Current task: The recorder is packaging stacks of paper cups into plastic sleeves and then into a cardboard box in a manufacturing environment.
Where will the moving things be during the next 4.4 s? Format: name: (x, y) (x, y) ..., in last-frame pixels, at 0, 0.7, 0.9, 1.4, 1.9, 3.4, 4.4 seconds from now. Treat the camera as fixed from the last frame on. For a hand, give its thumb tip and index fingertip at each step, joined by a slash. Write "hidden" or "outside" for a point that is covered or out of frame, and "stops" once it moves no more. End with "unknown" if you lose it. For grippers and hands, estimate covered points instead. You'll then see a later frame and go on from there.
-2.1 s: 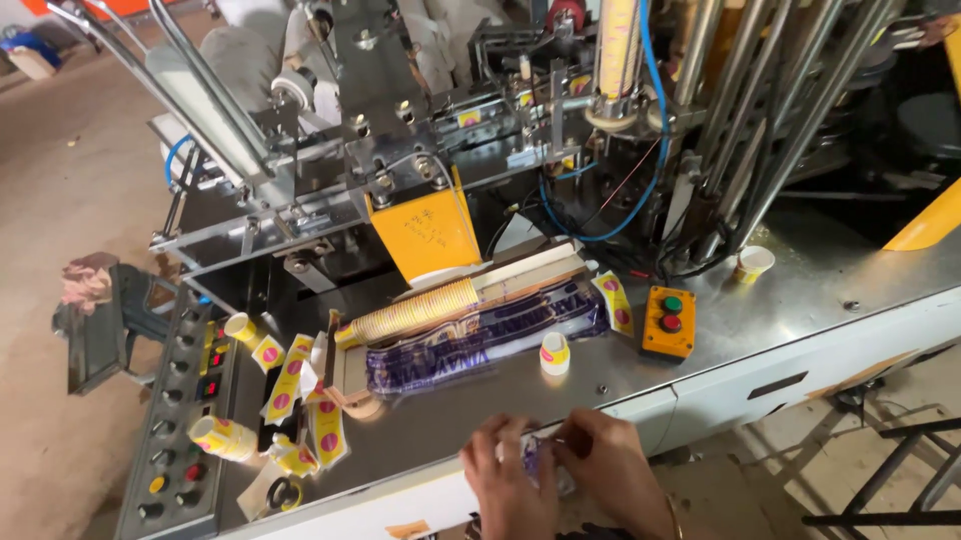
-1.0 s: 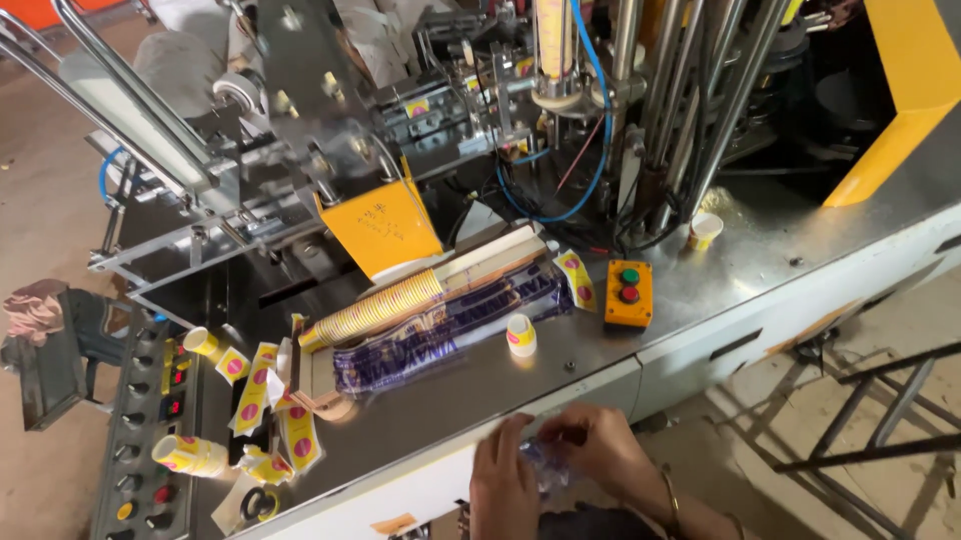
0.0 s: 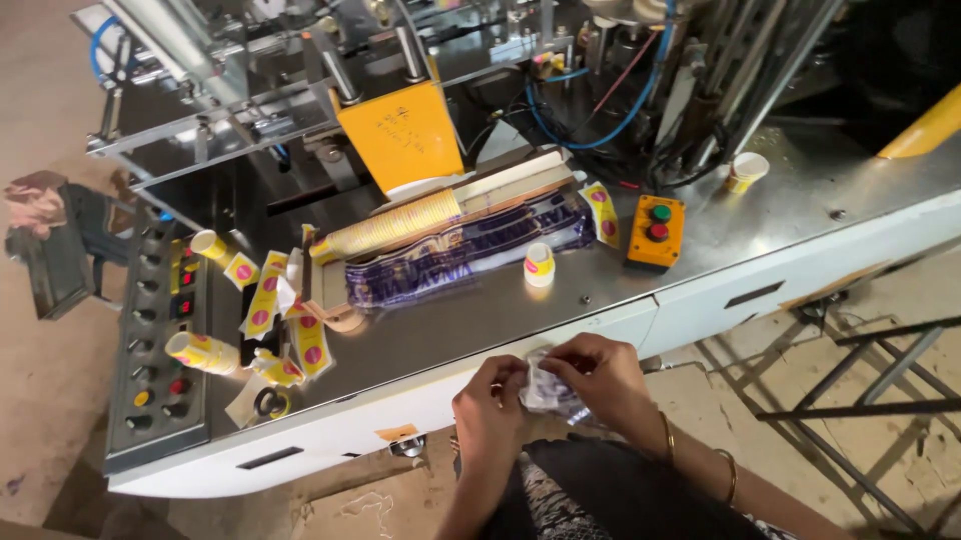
clear plastic sleeve with purple print: (550, 390) (513, 390) (491, 383) (514, 334) (481, 301) (371, 350) outside
long stack of yellow paper cups: (387, 226) (387, 226) (387, 226) (387, 226) (391, 233) (414, 456) outside
left hand: (517, 378)/(517, 367) (479, 359)/(471, 355) (449, 350)/(441, 352) (424, 319)/(424, 302) (338, 257)/(341, 235) (382, 386)/(397, 361) outside
right hand: (548, 365)/(549, 355) (499, 361)/(498, 355) (497, 362)/(491, 361) (497, 268)/(491, 268) (441, 234)/(446, 231) (389, 351)/(385, 341) outside

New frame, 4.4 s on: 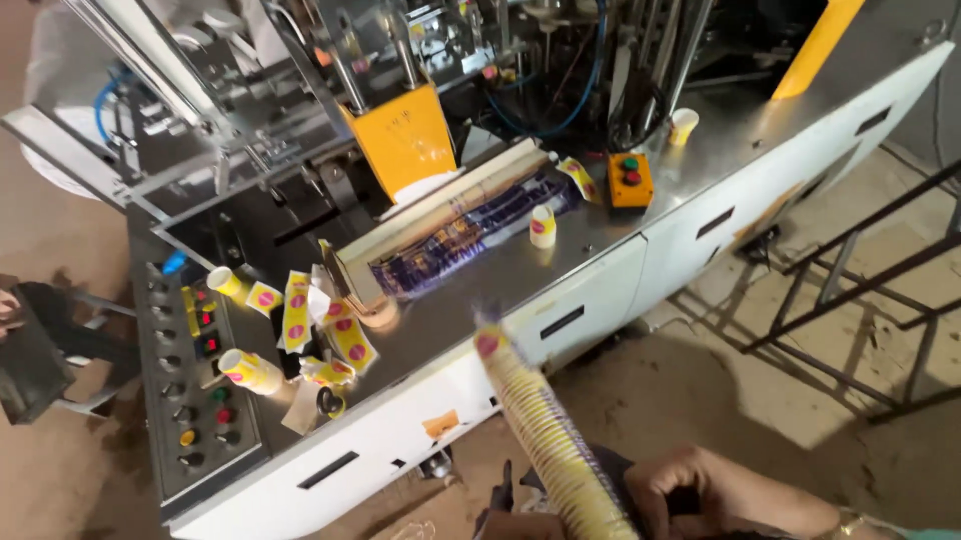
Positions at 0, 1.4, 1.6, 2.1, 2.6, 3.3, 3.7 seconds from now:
clear plastic sleeve with purple print: (556, 435) (553, 487) (519, 484) (526, 452) (522, 442) (519, 395) (404, 446)
left hand: (557, 500)/(545, 506) (514, 479)/(507, 489) (496, 463)/(505, 478) (514, 449)/(515, 435) (504, 431)/(511, 418) (500, 398)/(499, 388) (419, 465)/(387, 431)
right hand: (642, 512)/(670, 516) (574, 456)/(562, 446) (553, 497)/(547, 492) (517, 437)/(501, 419) (526, 431)/(536, 423) (536, 403)/(524, 389) (422, 437)/(418, 442)

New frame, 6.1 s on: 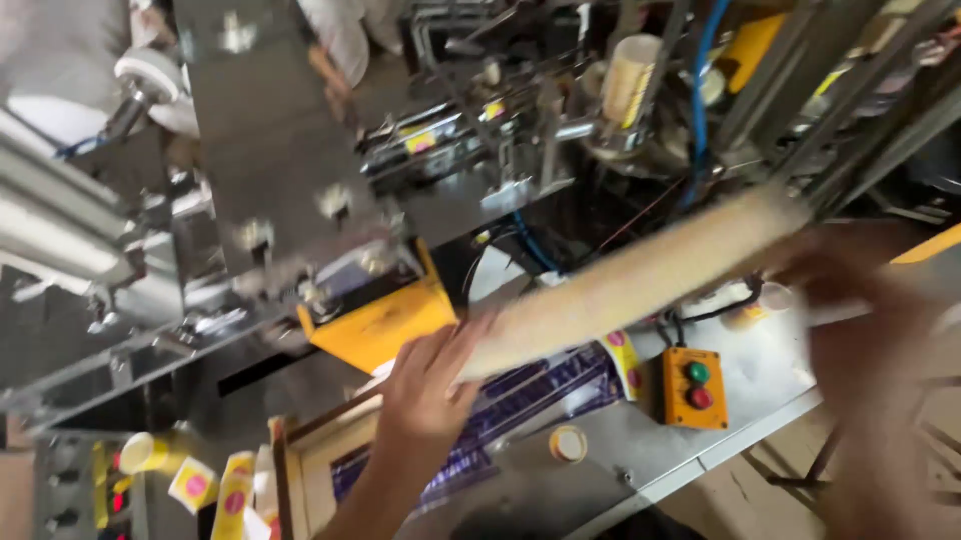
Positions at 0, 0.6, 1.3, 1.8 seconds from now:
long stack of yellow paper cups: (623, 288) (374, 394) hidden hidden
left hand: (471, 381)/(482, 315) outside unknown
right hand: (754, 339)/(758, 307) (474, 353)/(480, 315) outside outside

